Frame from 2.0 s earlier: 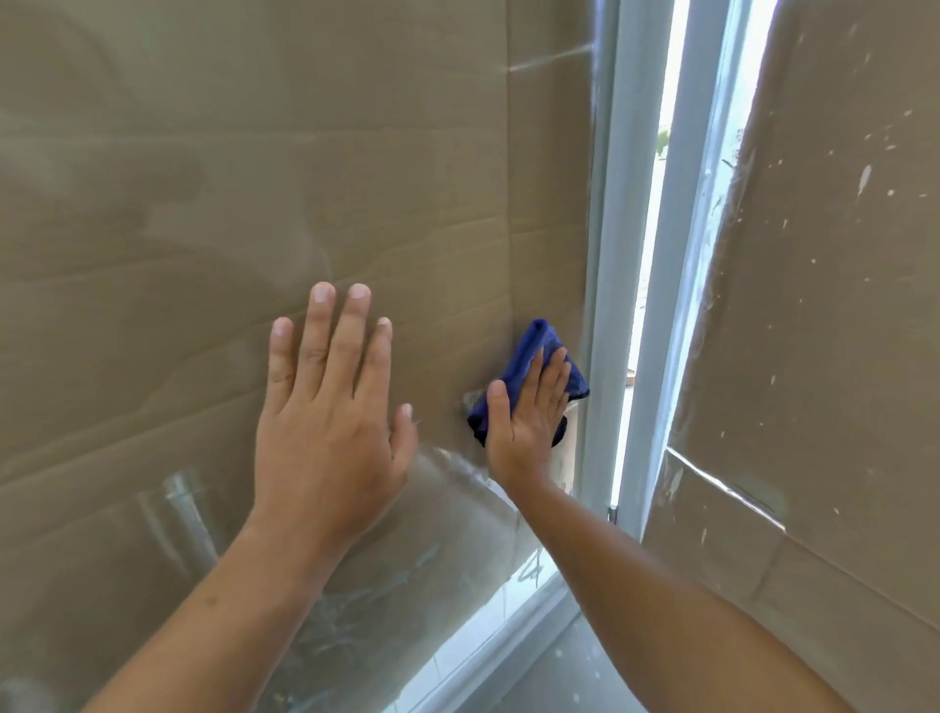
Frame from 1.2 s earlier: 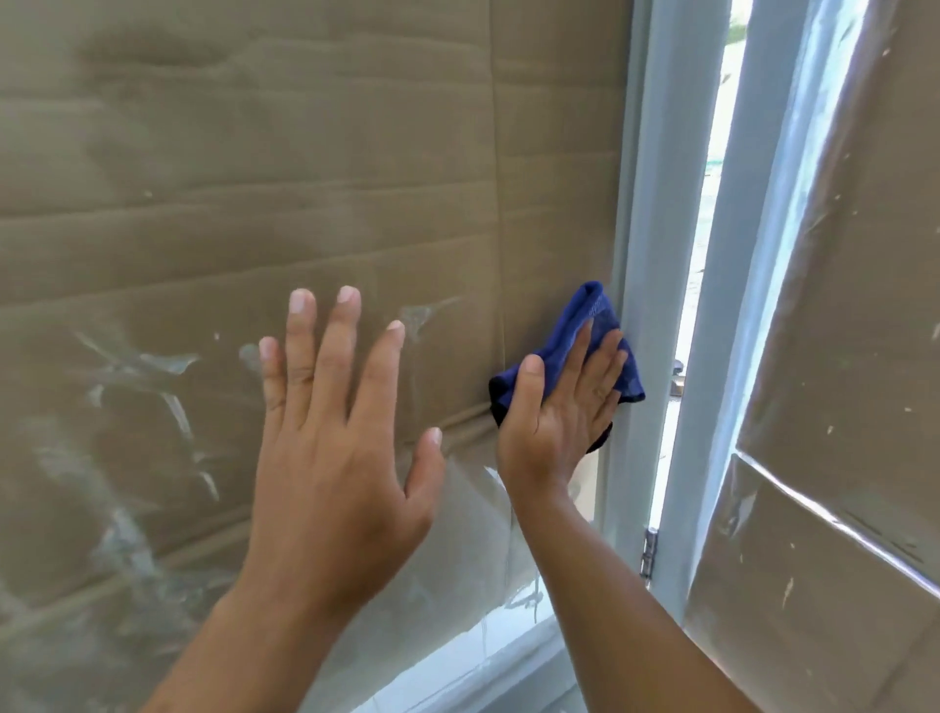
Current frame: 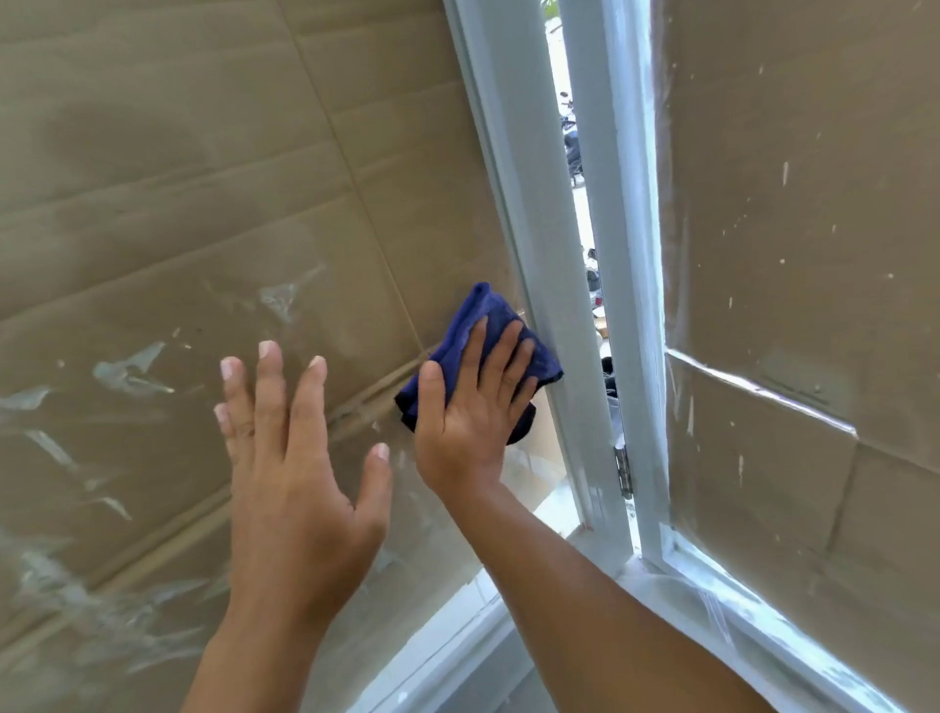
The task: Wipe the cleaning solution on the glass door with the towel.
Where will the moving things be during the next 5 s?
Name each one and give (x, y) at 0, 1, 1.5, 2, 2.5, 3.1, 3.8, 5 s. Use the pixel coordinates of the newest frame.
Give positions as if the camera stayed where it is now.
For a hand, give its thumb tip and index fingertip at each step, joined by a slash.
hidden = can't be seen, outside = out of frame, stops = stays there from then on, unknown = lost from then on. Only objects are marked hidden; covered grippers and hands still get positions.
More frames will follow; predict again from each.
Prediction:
blue towel with black trim: (480, 362) (489, 399) (537, 529) (544, 506) (498, 450) (308, 342) (279, 295) (349, 551)
left hand: (380, 443)/(313, 355) (380, 475)/(338, 408) (396, 484)/(372, 433) (388, 488)/(373, 443) (312, 478)/(283, 424) (213, 491)/(134, 419) (198, 495)/(133, 431) (269, 480)/(269, 493)
right hand: (434, 360)/(489, 318) (454, 397)/(510, 363) (525, 498)/(566, 507) (524, 485)/(569, 481) (475, 431)/(532, 413) (237, 398)/(246, 307) (242, 309)/(244, 250) (342, 522)/(313, 506)

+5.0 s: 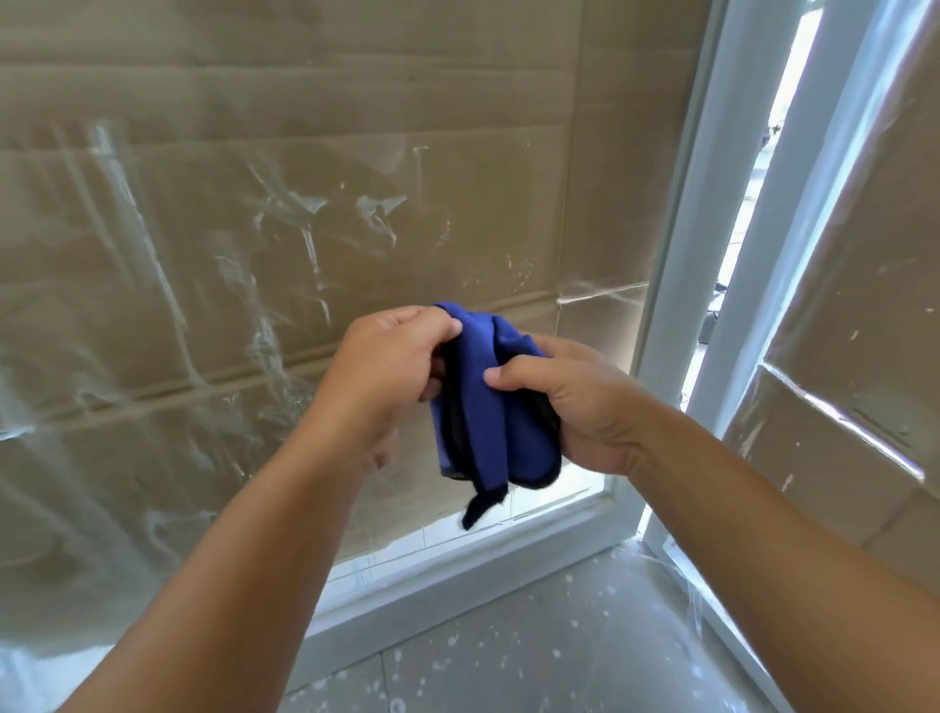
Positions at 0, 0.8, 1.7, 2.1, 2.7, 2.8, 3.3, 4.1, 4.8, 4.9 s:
blue towel with black trim: (493, 403) (552, 416) (457, 411) (466, 374) (482, 360) (486, 362) (482, 352) (485, 326) (591, 277) (667, 255)
left hand: (456, 328)/(464, 334) (512, 440)/(524, 383) (458, 308)/(469, 328) (425, 287)/(442, 295) (421, 295)/(437, 301) (421, 294)/(437, 300) (407, 278)/(430, 284) (431, 301)/(429, 243) (410, 272)/(406, 247) (406, 274)/(405, 249)
right hand: (487, 382)/(468, 363) (562, 354)/(546, 338) (541, 343)/(573, 368) (517, 350)/(496, 358) (540, 327)/(533, 290) (538, 353)/(534, 297) (555, 293)/(542, 284) (559, 302)/(535, 301) (649, 247)/(613, 229) (696, 225)/(670, 210)

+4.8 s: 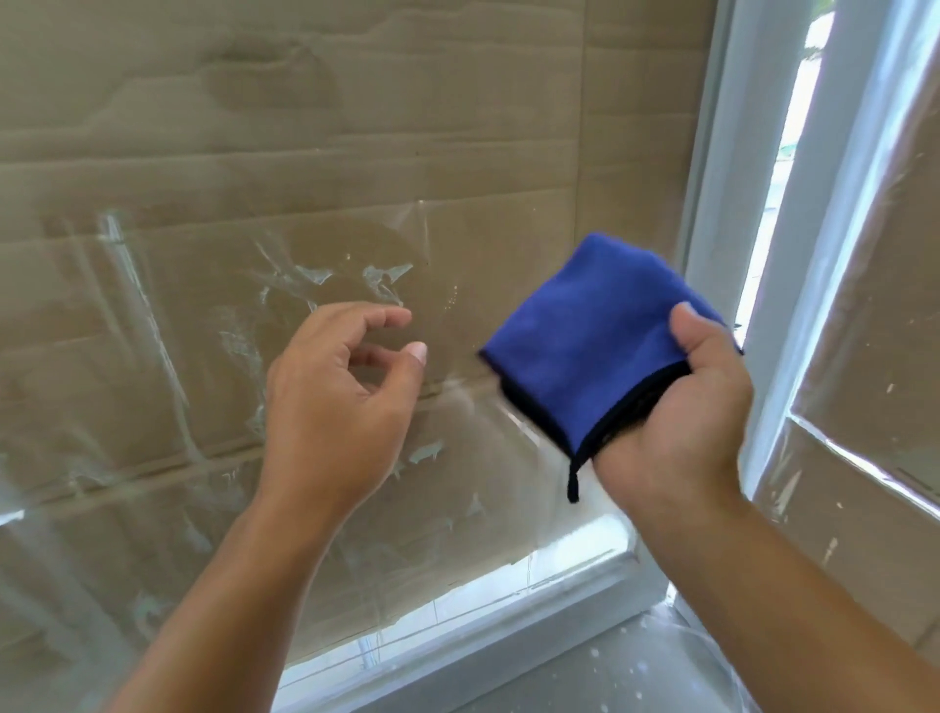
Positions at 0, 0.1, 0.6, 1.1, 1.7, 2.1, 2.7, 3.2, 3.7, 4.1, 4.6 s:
blue towel with black trim: (605, 341) (684, 317) (540, 305) (591, 285) (510, 286) (525, 357) (527, 427) (547, 441) (554, 486) (509, 521) (516, 530)
left hand: (417, 342)/(413, 317) (412, 344)/(412, 320) (387, 340)/(390, 316) (349, 356)/(355, 335) (368, 364)/(382, 345) (381, 370)/(392, 351) (366, 421)/(372, 371) (394, 448)/(406, 395) (399, 443)/(415, 409) (409, 461)/(418, 417) (431, 482)/(433, 429)
right hand: (664, 310)/(626, 293) (713, 288)/(682, 270) (456, 320)/(509, 257) (530, 265)/(589, 228) (440, 318)/(466, 253) (461, 370)/(503, 315) (473, 436)/(516, 391) (514, 433)/(563, 406) (540, 468)/(585, 455) (469, 516)/(521, 488) (479, 524)/(527, 499)

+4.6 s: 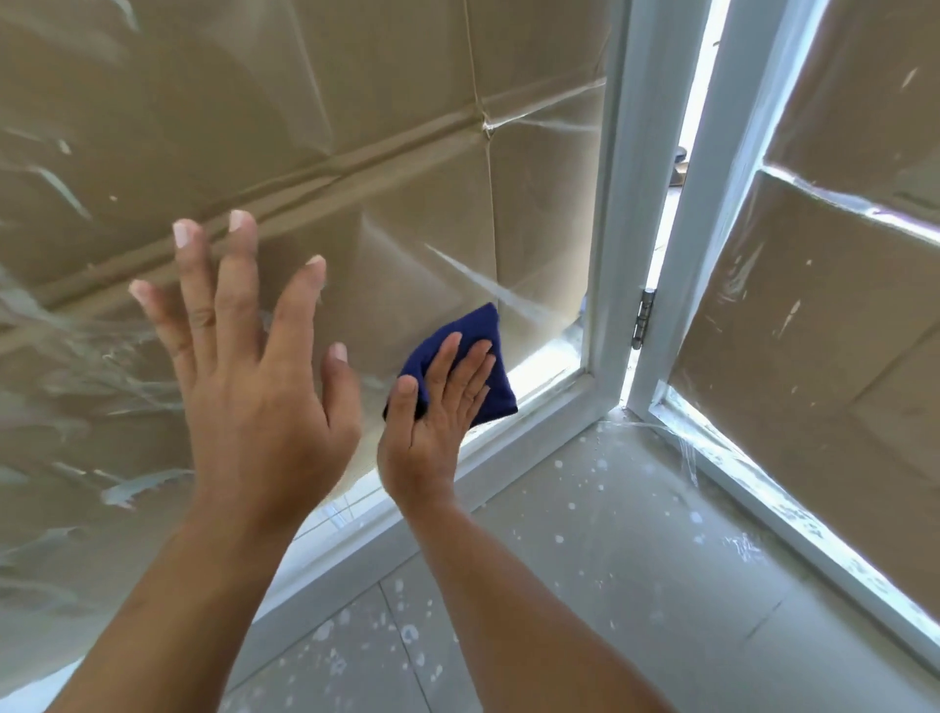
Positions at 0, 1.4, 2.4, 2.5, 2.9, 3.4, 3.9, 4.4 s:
blue towel with black trim: (455, 370) (436, 438) (378, 448) (408, 445) (369, 431) (345, 370) (351, 350) (391, 369)
left hand: (320, 333)/(302, 259) (217, 344)/(183, 262) (158, 375)/(83, 286) (144, 374)/(67, 288) (114, 364)/(36, 278) (89, 337)/outside (69, 334)/outside (35, 326)/outside
right hand: (411, 374)/(464, 334) (384, 434)/(445, 407) (317, 476)/(366, 416) (352, 449)/(414, 406) (307, 453)/(378, 396) (273, 414)/(325, 334) (276, 382)/(336, 305) (327, 361)/(401, 317)

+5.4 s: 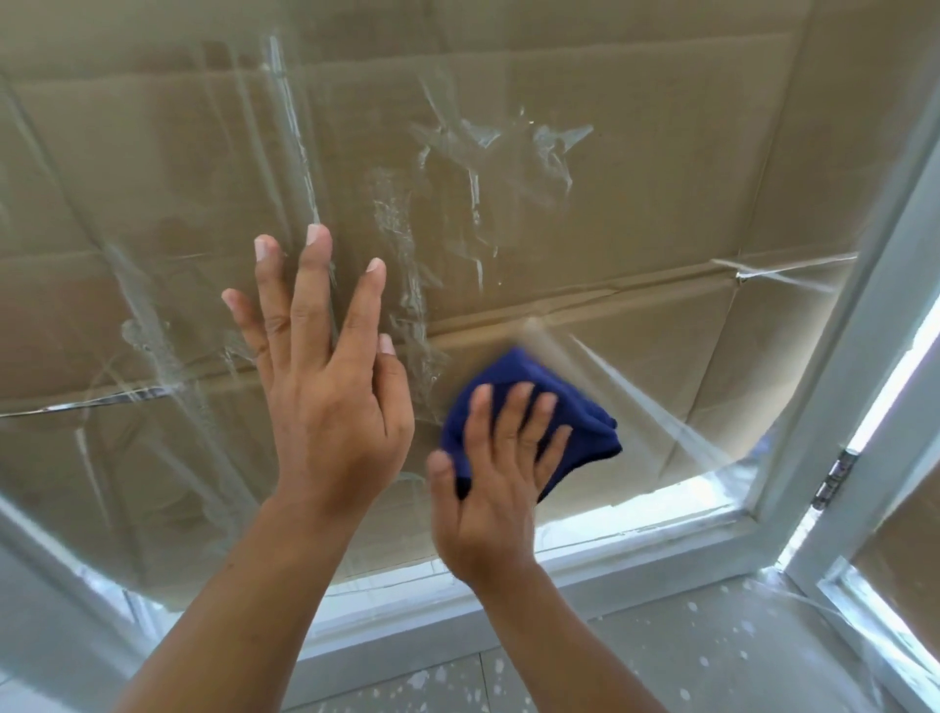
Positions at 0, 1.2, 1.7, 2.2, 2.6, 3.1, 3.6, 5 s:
blue towel with black trim: (526, 422) (656, 295) (643, 264) (625, 250) (698, 198) (677, 94) outside (552, 215)
left hand: (369, 323)/(369, 257) (352, 297)/(344, 218) (351, 279)/(329, 189) (346, 304)/(320, 203) (349, 293)/(317, 200) (335, 255)/(273, 149) (323, 240)/(246, 134) (323, 260)/(251, 151)
right hand: (443, 446)/(493, 381) (581, 276)/(648, 230) (545, 264)/(610, 199) (519, 265)/(583, 190) (607, 173)/(700, 120) (563, 89)/(654, 3) outside (472, 284)/(455, 196)

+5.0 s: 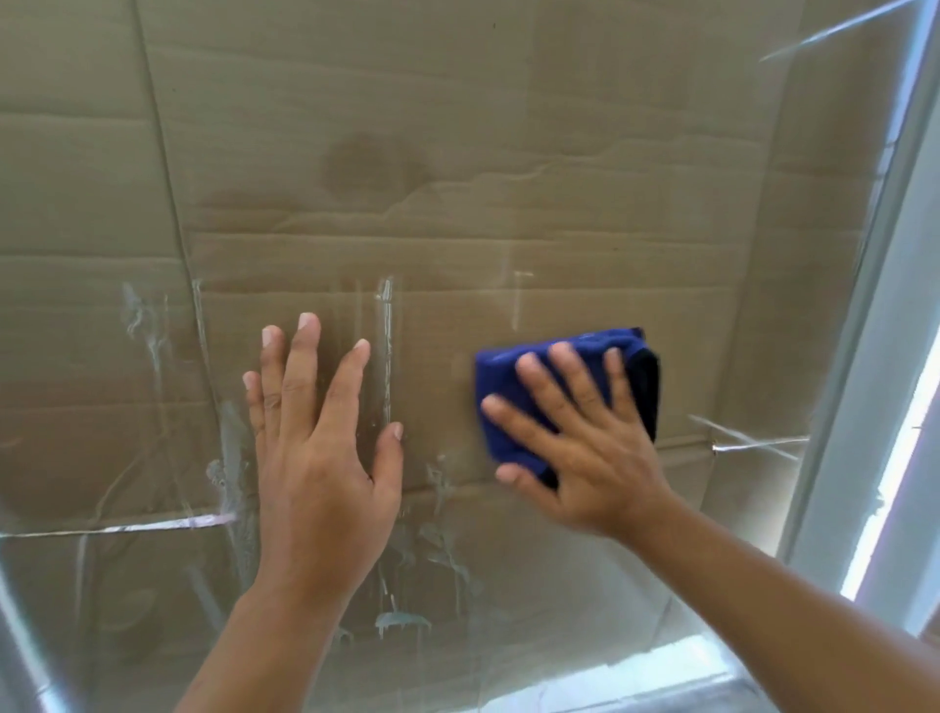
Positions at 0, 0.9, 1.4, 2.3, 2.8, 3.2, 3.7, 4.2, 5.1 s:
blue towel with black trim: (567, 401) (535, 461) (520, 466) (416, 464) (426, 445) (387, 432) (367, 391) (387, 364) (283, 329)
left hand: (385, 422)/(351, 344) (377, 440)/(358, 360) (339, 434)/(315, 373) (248, 466)/(219, 380) (229, 453)/(206, 380) (213, 453)/(190, 382) (202, 443)/(181, 375) (163, 440)/(131, 371) outside
right hand: (498, 446)/(493, 380) (460, 479)/(492, 417) (447, 479)/(477, 417) (334, 493)/(342, 425) (339, 471)/(350, 401) (306, 466)/(297, 393) (296, 443)/(279, 367) (295, 443)/(305, 330) (211, 369)/(175, 287)

